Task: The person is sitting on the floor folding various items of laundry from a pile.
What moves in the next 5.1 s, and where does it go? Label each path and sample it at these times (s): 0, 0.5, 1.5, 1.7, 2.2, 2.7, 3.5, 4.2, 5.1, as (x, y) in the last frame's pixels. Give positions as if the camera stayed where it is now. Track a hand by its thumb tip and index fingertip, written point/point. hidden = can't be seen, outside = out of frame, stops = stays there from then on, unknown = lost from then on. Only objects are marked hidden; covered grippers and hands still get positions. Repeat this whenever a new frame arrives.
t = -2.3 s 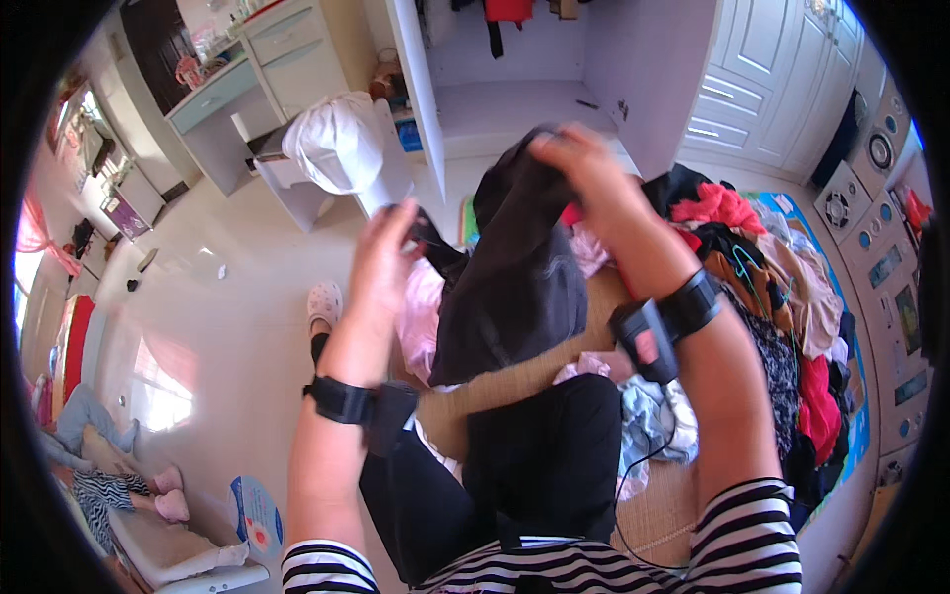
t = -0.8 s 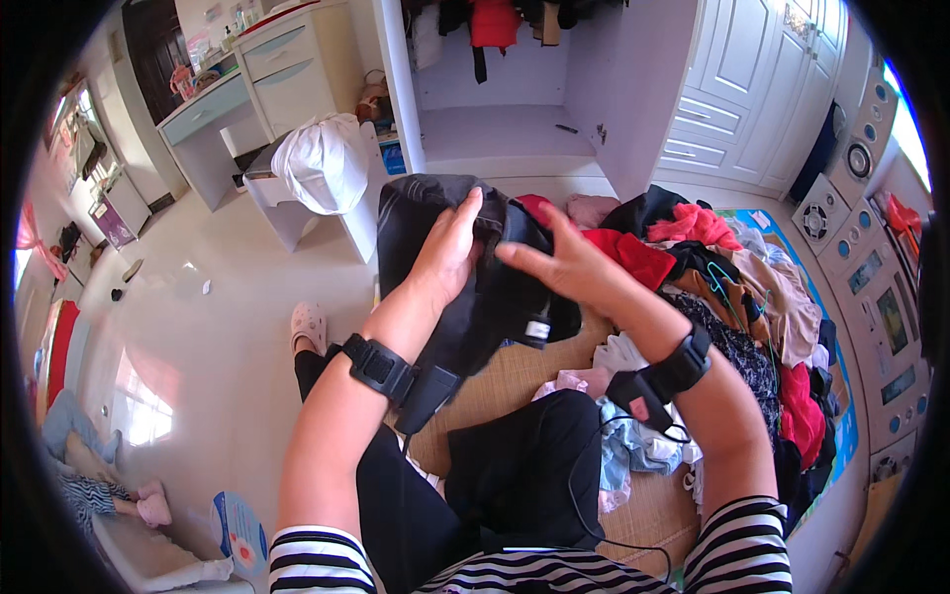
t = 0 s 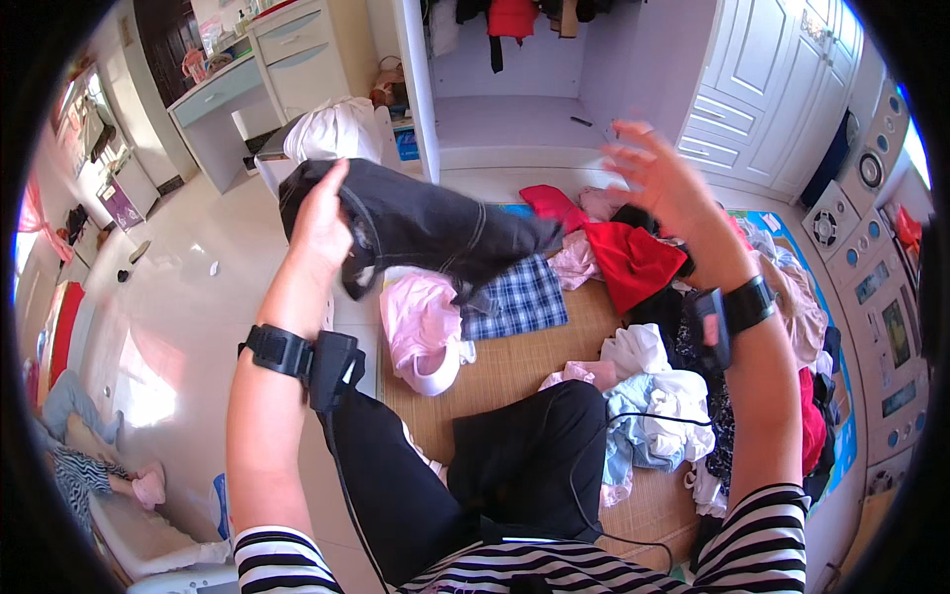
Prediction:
dark denim garment: (423, 226) (449, 227) (151, 247) (165, 263) (215, 315) stops
light blue denim shorts: (631, 423) (631, 423) (631, 423) (631, 423) (651, 392) (493, 319) (481, 279) (473, 247) (469, 229)
left hand: (353, 155)/(374, 159) (361, 122)/(383, 125) (70, 274)/(79, 257) (249, 225)/(255, 218) (499, 287)/(503, 279) (451, 277)/(481, 271) (462, 255)/(472, 230) (464, 188)/(492, 202) (354, 137)/(375, 144)
right hand: (648, 137)/(619, 135) (531, 184)/(534, 171) (554, 219)/(545, 208) (610, 297)/(611, 281) (657, 349)/(649, 340) (545, 413)/(518, 377) (535, 256)/(524, 240) (500, 165)/(507, 156) (583, 124)/(576, 124)

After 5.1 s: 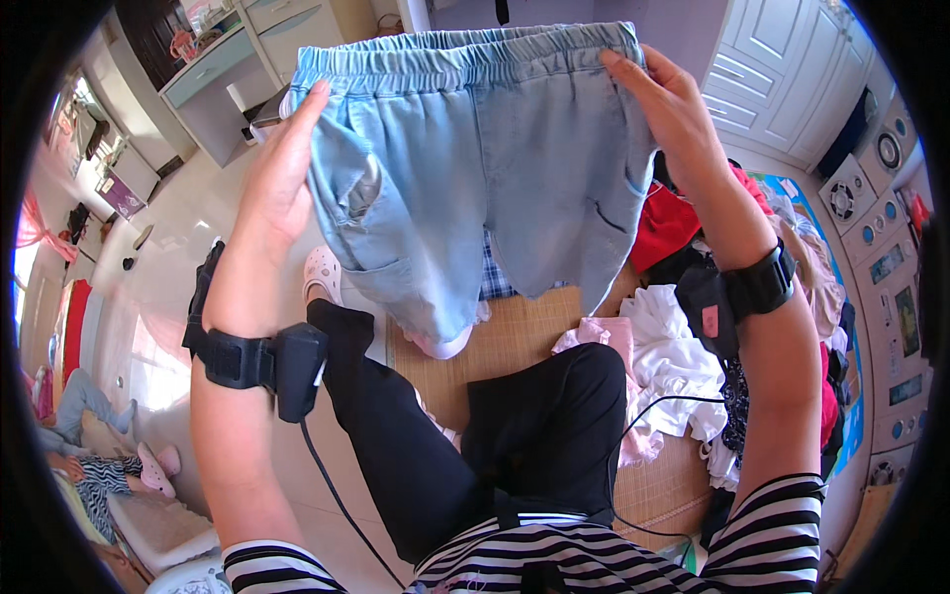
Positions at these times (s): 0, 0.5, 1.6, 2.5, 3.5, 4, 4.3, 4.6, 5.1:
light blue denim shorts: (475, 178) (237, 241) (182, 317) stops
pink towel: (606, 342) (606, 342) (538, 239) (504, 237) (496, 237) (492, 225) (482, 268) (525, 194) (537, 265)
left hand: (338, 88)/(364, 94) (145, 238)/(142, 227) (490, 215)/(526, 216) (354, 195)/(353, 188) (339, 167)/(346, 170) (467, 212)/(466, 174) (457, 201)/(464, 179) (450, 161)/(452, 157) (502, 332)/(500, 316)
right hand: (604, 63)/(594, 65) (612, 163)/(599, 156) (599, 256)/(575, 243) (690, 167)/(676, 161) (649, 167)/(641, 166) (540, 210)/(538, 172) (571, 242)/(565, 206) (619, 143)/(618, 135) (600, 323)/(597, 316)

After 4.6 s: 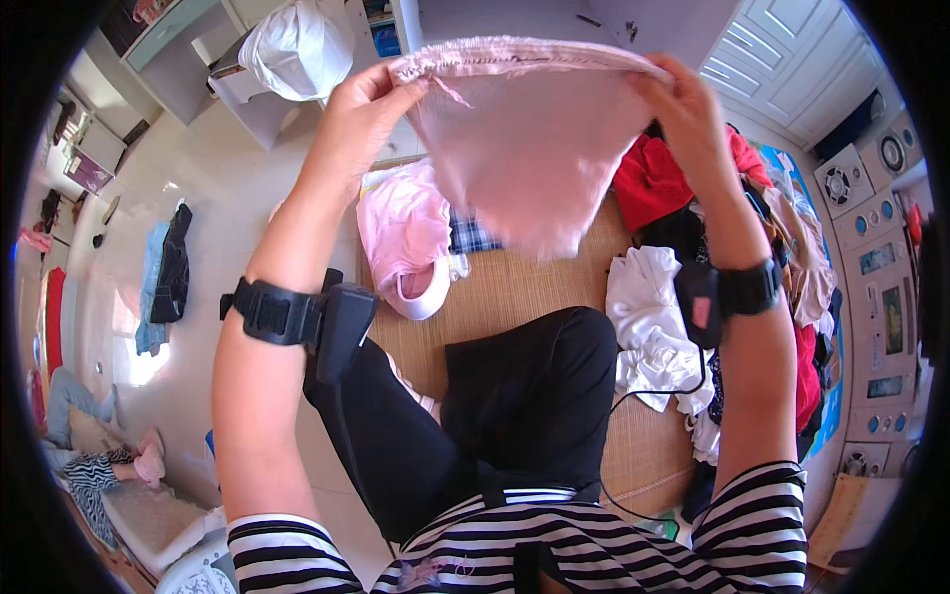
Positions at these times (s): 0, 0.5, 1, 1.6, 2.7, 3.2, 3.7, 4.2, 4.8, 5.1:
pink towel: (527, 141) (523, 220) (521, 218) (516, 216) (404, 241) (399, 225) (404, 233) stops
small white garment: (661, 371) (661, 371) (661, 371) (661, 371) (661, 371) (661, 371) (660, 383) (778, 270) (451, 300) (498, 267)
left hand: (426, 98)/(429, 94) (483, 291)/(480, 273) (485, 247)/(483, 244) (482, 242)/(464, 253) (435, 260)/(419, 238) (439, 249)/(435, 234) (575, 188)/(567, 161) (543, 144)/(550, 126) (424, 230)/(465, 217) (474, 238)/(491, 248)
right hand: (636, 90)/(633, 80) (590, 286)/(588, 278) (578, 232)/(580, 224) (561, 232)/(554, 237) (429, 294)/(421, 302) (521, 306)/(509, 307) (633, 382)/(649, 360) (798, 266)/(795, 261) (482, 283)/(458, 252) (656, 293)/(644, 267)

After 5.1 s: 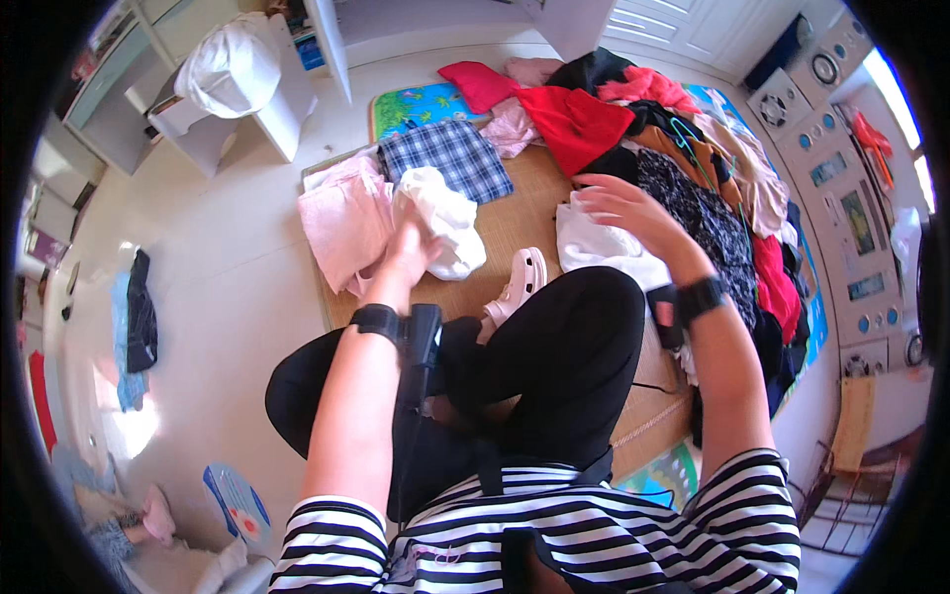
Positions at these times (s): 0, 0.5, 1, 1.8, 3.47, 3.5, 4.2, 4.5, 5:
small white garment: (442, 223) (445, 236) (445, 236) (456, 222) (459, 215) (459, 215) (459, 215) (434, 230) (504, 210)
left hand: (415, 206)/(434, 215) (526, 324)/(504, 327) (531, 363)/(523, 358) (481, 239)/(463, 220) (570, 256)/(572, 250) (601, 284)/(608, 267) (483, 260)/(475, 267) (477, 258)/(474, 246) (520, 180)/(539, 178)
right hand: (597, 207)/(580, 189) (738, 331)/(732, 331) (596, 135)/(580, 129) (566, 186)/(557, 186) (578, 146)/(571, 150) (575, 138)/(568, 143) (553, 205)/(549, 212) (544, 230)/(538, 231) (515, 236)/(523, 209)

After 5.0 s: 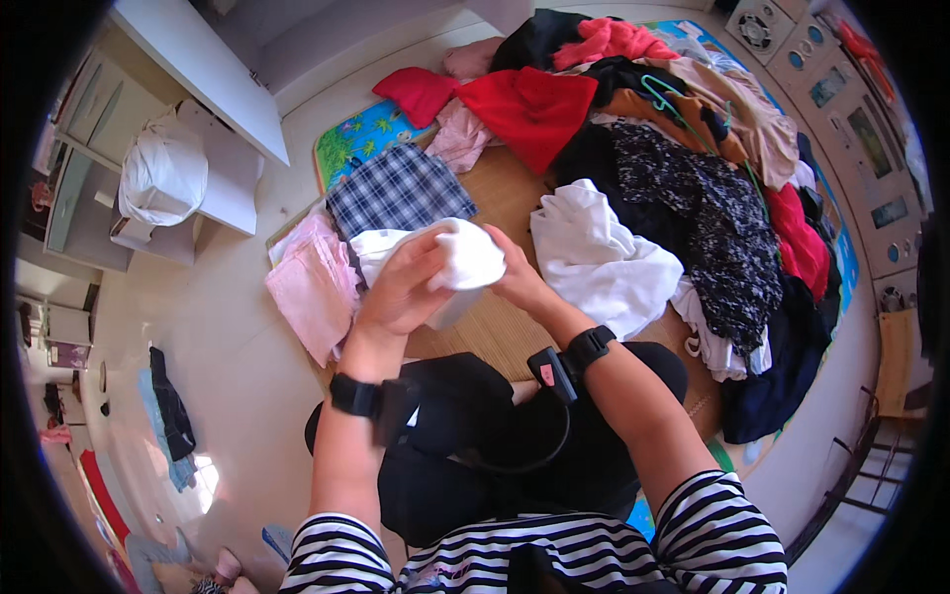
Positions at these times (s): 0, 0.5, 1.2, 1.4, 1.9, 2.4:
small white garment: (445, 264) (499, 287) (432, 257) (430, 270) (470, 308) (411, 279)
left hand: (434, 251)/(462, 234) (484, 322)/(479, 271) (378, 255)/(385, 230) (398, 264)/(404, 233) (459, 297)/(456, 256) (354, 238)/(354, 181)
right hand: (476, 276)/(480, 238) (530, 245)/(495, 247) (516, 257)/(511, 240) (466, 320)/(460, 291) (498, 310)/(477, 284) (504, 303)/(500, 295)

